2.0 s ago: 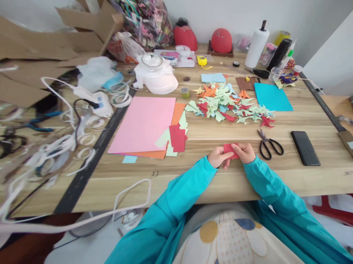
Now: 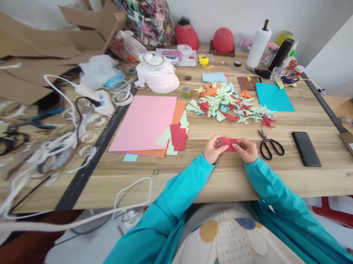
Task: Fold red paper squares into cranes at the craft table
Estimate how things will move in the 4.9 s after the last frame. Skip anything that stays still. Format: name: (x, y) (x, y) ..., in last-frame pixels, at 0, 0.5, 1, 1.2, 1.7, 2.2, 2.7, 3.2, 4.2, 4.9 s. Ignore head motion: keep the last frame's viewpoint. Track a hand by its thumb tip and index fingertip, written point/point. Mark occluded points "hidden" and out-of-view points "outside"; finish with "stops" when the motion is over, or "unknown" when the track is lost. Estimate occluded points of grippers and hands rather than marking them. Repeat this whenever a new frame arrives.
left hand: (230, 146)/(227, 141) (229, 144)/(226, 142) (229, 144)/(227, 142) (229, 143)/(227, 142) (229, 144)/(227, 141) (232, 146)/(228, 146) (228, 143)/(227, 143) (228, 142)/(229, 144) (231, 144)/(229, 148) (229, 143)/(228, 148)
right hand: (232, 145)/(232, 143) (234, 146)/(232, 139) (232, 149)/(234, 146) (235, 146)/(234, 144) (234, 145)/(232, 142) (230, 146)/(227, 143) (231, 148)/(227, 140) (231, 150)/(226, 147) (227, 151)/(227, 150) (226, 152)/(228, 152)

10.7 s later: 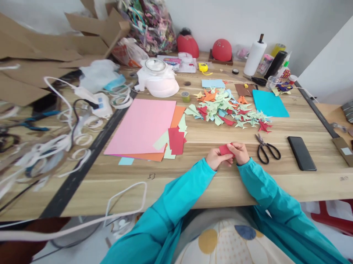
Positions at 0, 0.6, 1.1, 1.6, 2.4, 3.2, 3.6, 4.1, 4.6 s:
left hand: (234, 156)/(232, 157) (232, 156)/(231, 156) (232, 156)/(231, 157) (230, 154)/(228, 156) (231, 155)/(229, 156) (228, 152)/(228, 153) (229, 153)/(230, 153) (229, 151)/(228, 157) (229, 151)/(225, 162)
right hand: (228, 145)/(230, 156) (225, 147)/(226, 155) (230, 142)/(230, 158) (226, 146)/(227, 157) (230, 141)/(230, 157) (235, 138)/(229, 153) (228, 143)/(225, 154) (224, 148)/(229, 155) (227, 146)/(231, 153)

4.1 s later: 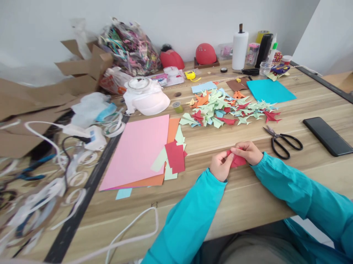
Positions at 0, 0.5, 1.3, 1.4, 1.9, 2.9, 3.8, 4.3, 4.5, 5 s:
red folded paper square: (237, 158) (240, 158) (232, 152) (232, 152) (235, 155) (235, 155) (237, 152) (237, 154) (237, 151) (236, 148)
left hand: (237, 153)/(238, 159) (238, 153)/(236, 167) (241, 157)/(241, 159) (240, 157)/(240, 159) (244, 159)/(241, 162) (245, 160)/(241, 162) (242, 157)/(241, 160) (240, 156)/(239, 160) (234, 152)/(236, 156) (237, 159)/(234, 148)
right hand: (231, 150)/(239, 157) (234, 147)/(241, 154) (231, 152)/(232, 159) (231, 151)/(233, 160) (235, 144)/(236, 157) (234, 145)/(237, 160) (232, 149)/(237, 163) (235, 142)/(237, 160) (237, 139)/(239, 157) (238, 137)/(237, 153)

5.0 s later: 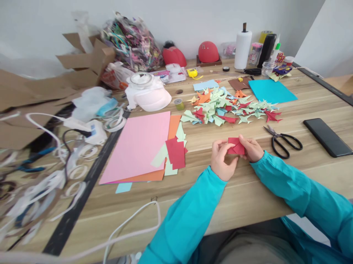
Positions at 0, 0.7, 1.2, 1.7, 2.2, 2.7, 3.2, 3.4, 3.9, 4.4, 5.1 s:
red folded paper square: (236, 146) (232, 142) (226, 143) (227, 152) (231, 149) (227, 150) (230, 144) stops
left hand: (237, 157)/(235, 145) (234, 150)/(234, 147) (223, 144)/(221, 144) (223, 145)/(224, 145) (232, 148)/(223, 140) (228, 149)/(223, 139) (233, 148)/(223, 139) (229, 147)/(226, 143) (230, 148)/(228, 142) (229, 147)/(228, 144) (231, 148)/(228, 146)
right hand: (239, 135)/(238, 151) (239, 137)/(232, 151) (238, 138)/(238, 139) (231, 151)/(227, 144) (237, 148)/(232, 146) (232, 151)/(226, 148) (237, 147)/(232, 144) (236, 148)/(231, 144) (236, 146)/(231, 138) (237, 147)/(231, 144) (232, 148)/(232, 145)

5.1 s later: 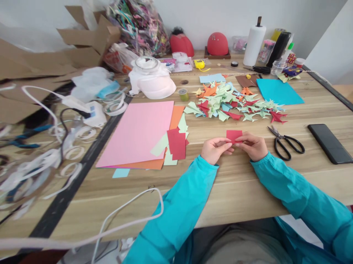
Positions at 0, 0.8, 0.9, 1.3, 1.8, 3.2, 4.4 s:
red folded paper square: (234, 137) (236, 139) (235, 138) (236, 139) (236, 139) (234, 143) (233, 145)
left hand: (235, 144)/(232, 142) (234, 142)/(231, 144) (236, 144)/(233, 147) (237, 146)/(234, 149) (237, 147)/(236, 151) (238, 150)/(238, 154) (242, 150)/(240, 154)
right hand: (235, 145)/(235, 141) (237, 141)/(239, 141) (238, 141)/(239, 140) (238, 140)/(240, 139) stops

